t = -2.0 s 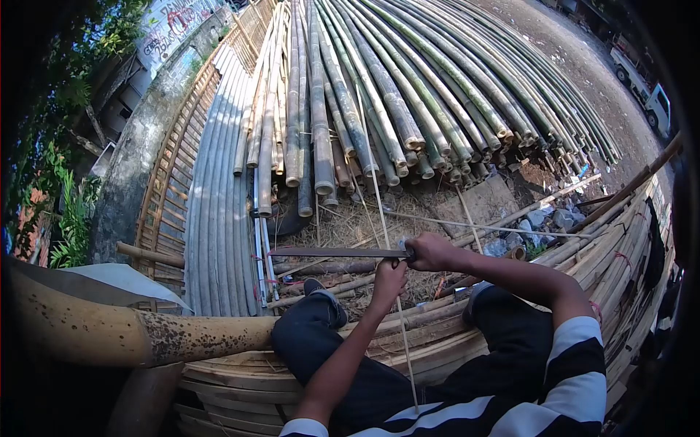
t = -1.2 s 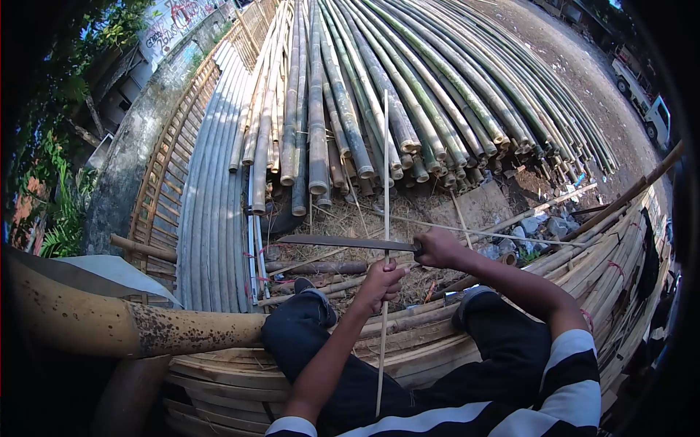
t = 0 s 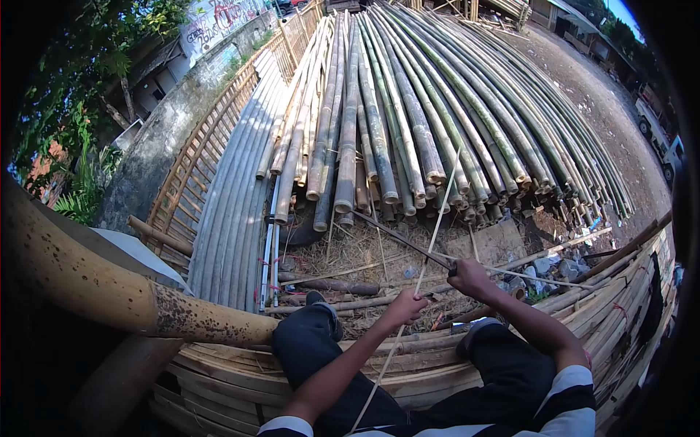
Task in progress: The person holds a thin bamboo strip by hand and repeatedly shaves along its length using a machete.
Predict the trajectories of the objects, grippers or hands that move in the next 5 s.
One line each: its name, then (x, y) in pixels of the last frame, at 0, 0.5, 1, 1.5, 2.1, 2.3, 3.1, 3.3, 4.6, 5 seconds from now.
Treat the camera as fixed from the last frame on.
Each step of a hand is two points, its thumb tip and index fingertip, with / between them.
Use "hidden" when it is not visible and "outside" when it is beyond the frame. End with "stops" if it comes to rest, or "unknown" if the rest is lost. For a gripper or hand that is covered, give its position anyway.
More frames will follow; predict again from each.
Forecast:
thin bamboo strip: (419, 286) (418, 284) (417, 293) (421, 296) (431, 295) (433, 267) (405, 263) (407, 252) (362, 237) (348, 294)
machete: (407, 243) (398, 248) (403, 243) (418, 233) (506, 192) (523, 186) (384, 210) (482, 162) (471, 263) (470, 271)
left hand: (429, 302)/(417, 301) (429, 304)/(420, 300) (427, 307)/(425, 304) (430, 307)/(431, 303) (424, 331)/(425, 325) (433, 308)/(433, 306) (404, 286)/(406, 296) (402, 280)/(406, 291) (360, 261)/(369, 252) (338, 333)/(346, 326)
right hand: (453, 278)/(459, 275) (454, 265)/(457, 262) (459, 265)/(464, 263) (465, 258)/(470, 256) (521, 222)/(524, 224) (517, 234)/(519, 239) (441, 242)/(446, 238) (483, 208)/(485, 214) (500, 278)/(503, 274) (502, 278)/(504, 275)

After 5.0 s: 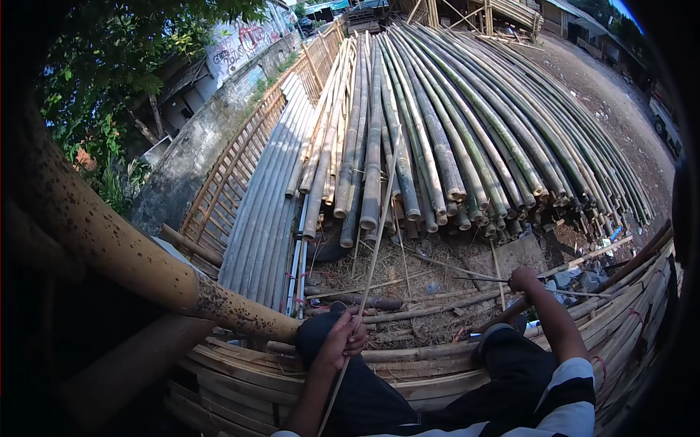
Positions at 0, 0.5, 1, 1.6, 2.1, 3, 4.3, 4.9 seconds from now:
thin bamboo strip: (366, 291) (391, 299) (411, 267) (414, 282) (424, 288) (437, 298) (427, 296) (434, 282)
machete: (485, 280) (489, 273) (505, 241) (398, 238) (488, 203) (477, 190) (392, 266) (439, 239)
left hand: (356, 325)/(363, 319) (388, 304)/(392, 308) (418, 264)/(411, 270) (428, 281)/(418, 282) (437, 286)/(430, 290) (442, 289)/(444, 300) (438, 300)/(429, 304) (445, 299)/(433, 295)
right hand: (515, 286)/(518, 283) (513, 276)/(517, 276) (509, 261)/(514, 262) (437, 272)/(446, 269) (491, 241)/(495, 243) (467, 241)/(471, 242) (441, 284)/(449, 281) (471, 280)/(477, 279)

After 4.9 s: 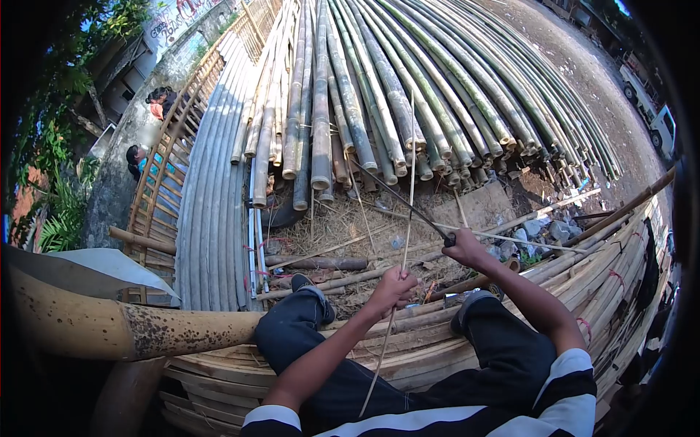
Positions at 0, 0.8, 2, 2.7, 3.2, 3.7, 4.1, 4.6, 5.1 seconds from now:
thin bamboo strip: (405, 260) (404, 269) (385, 267) (389, 262) (389, 254) (380, 258) (391, 255) (386, 272) (410, 277)
machete: (405, 203) (396, 222) (336, 248) (335, 243) (427, 161) (345, 208) (419, 156) (446, 165) (495, 166)
left hand: (420, 280)/(405, 276) (420, 267)/(410, 262) (406, 286)/(389, 283) (401, 272)/(392, 274) (402, 260)/(393, 265) (394, 274)/(380, 278) (401, 267)/(391, 269) (388, 276)/(381, 279) (413, 271)/(417, 269)
right hand: (446, 250)/(453, 247) (453, 228)/(456, 226) (407, 247)/(411, 240) (406, 252)/(411, 245) (464, 199)/(472, 198) (410, 225)/(415, 220) (454, 203)/(463, 202) (464, 188)/(468, 189) (481, 181)/(479, 194)

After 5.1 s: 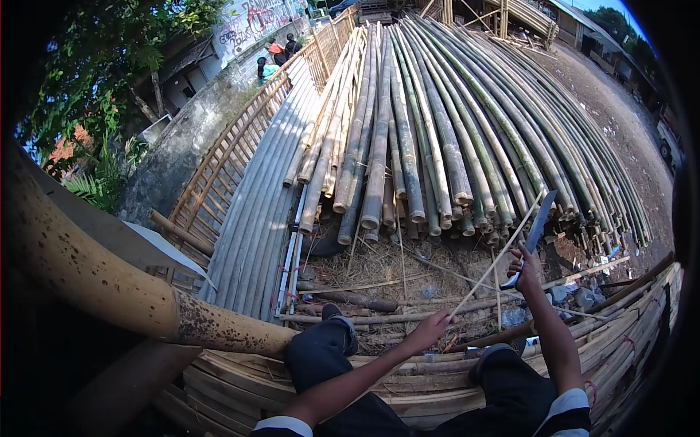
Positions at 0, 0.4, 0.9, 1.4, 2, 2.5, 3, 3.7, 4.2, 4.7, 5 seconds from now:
thin bamboo strip: (446, 321) (456, 320) (437, 297) (435, 298) (442, 304) (446, 311) (452, 306) (452, 314) (453, 283) (435, 286) (428, 290)
machete: (536, 229) (525, 221) (471, 218) (408, 273) (402, 288) (410, 285) (432, 261) (418, 288) (590, 232) (518, 224) (417, 238)
left hand: (450, 315)/(454, 315) (458, 323)/(460, 329) (445, 301)/(437, 307) (448, 311)/(433, 309) (454, 318)/(439, 316) (455, 326)/(439, 321) (456, 322)/(441, 318) (456, 336)/(443, 329) (438, 293)/(441, 313) (429, 289)/(430, 303) (430, 298)/(425, 308)
right hand: (522, 242)/(518, 254) (507, 250)/(512, 257) (484, 264)/(490, 271) (465, 285)/(471, 281) (466, 297)/(471, 291) (475, 298)/(479, 292) (487, 288)/(491, 283) (483, 287)/(487, 285) (568, 259)/(567, 264) (520, 248)/(524, 247) (465, 277)/(471, 271)

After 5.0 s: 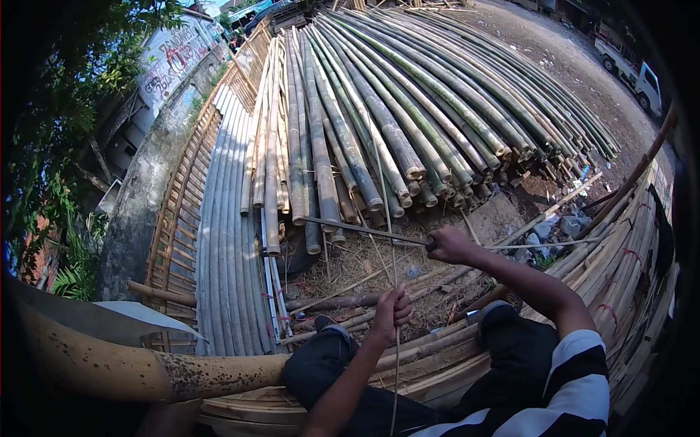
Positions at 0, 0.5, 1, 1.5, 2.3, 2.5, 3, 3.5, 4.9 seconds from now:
thin bamboo strip: (395, 279) (402, 282) (399, 269) (405, 278) (401, 265) (397, 266) (399, 270) (407, 286) (405, 285)
machete: (370, 231) (423, 159) (455, 166) (367, 287) (413, 207) (456, 166) (358, 291) (374, 258) (366, 271)
left hand: (400, 286)/(398, 297) (412, 302)/(409, 312) (394, 282)/(398, 298) (417, 300)/(409, 308) (405, 290)/(402, 299) (402, 286)/(398, 297) (398, 283)/(403, 301) (404, 285)/(406, 300) (402, 294)/(402, 308)
right hand: (431, 253)/(436, 245) (464, 195)/(472, 193) (478, 216)/(482, 214) (433, 267)/(434, 259) (457, 245)/(464, 244) (465, 226)/(470, 232) (428, 272)/(428, 262) (438, 257)/(441, 251) (433, 266)/(434, 259)

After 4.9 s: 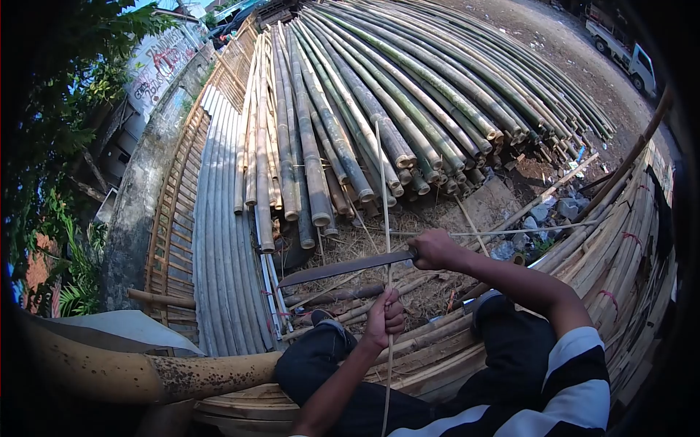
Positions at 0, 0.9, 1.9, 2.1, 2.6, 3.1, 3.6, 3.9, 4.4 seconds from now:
thin bamboo strip: (389, 280) (388, 272) (414, 301) (418, 307) (411, 285) (408, 288) (400, 281) (393, 283) (393, 284)
machete: (350, 267) (345, 271) (432, 197) (436, 190) (409, 190) (372, 239) (447, 168) (359, 258) (393, 204)
left hand: (386, 289)/(387, 304) (388, 292)/(390, 308) (414, 294)/(416, 306) (422, 300)/(422, 313) (418, 298)/(415, 308) (420, 311)/(411, 318) (397, 283)/(402, 298) (404, 289)/(400, 300) (406, 291)/(398, 300)
right hand: (419, 258)/(419, 251) (416, 256)/(418, 248) (426, 220)/(429, 229) (428, 220)/(434, 223) (437, 232)/(447, 237) (434, 242)/(439, 239) (466, 219)/(470, 223) (426, 269)/(431, 261) (441, 234)/(449, 231)

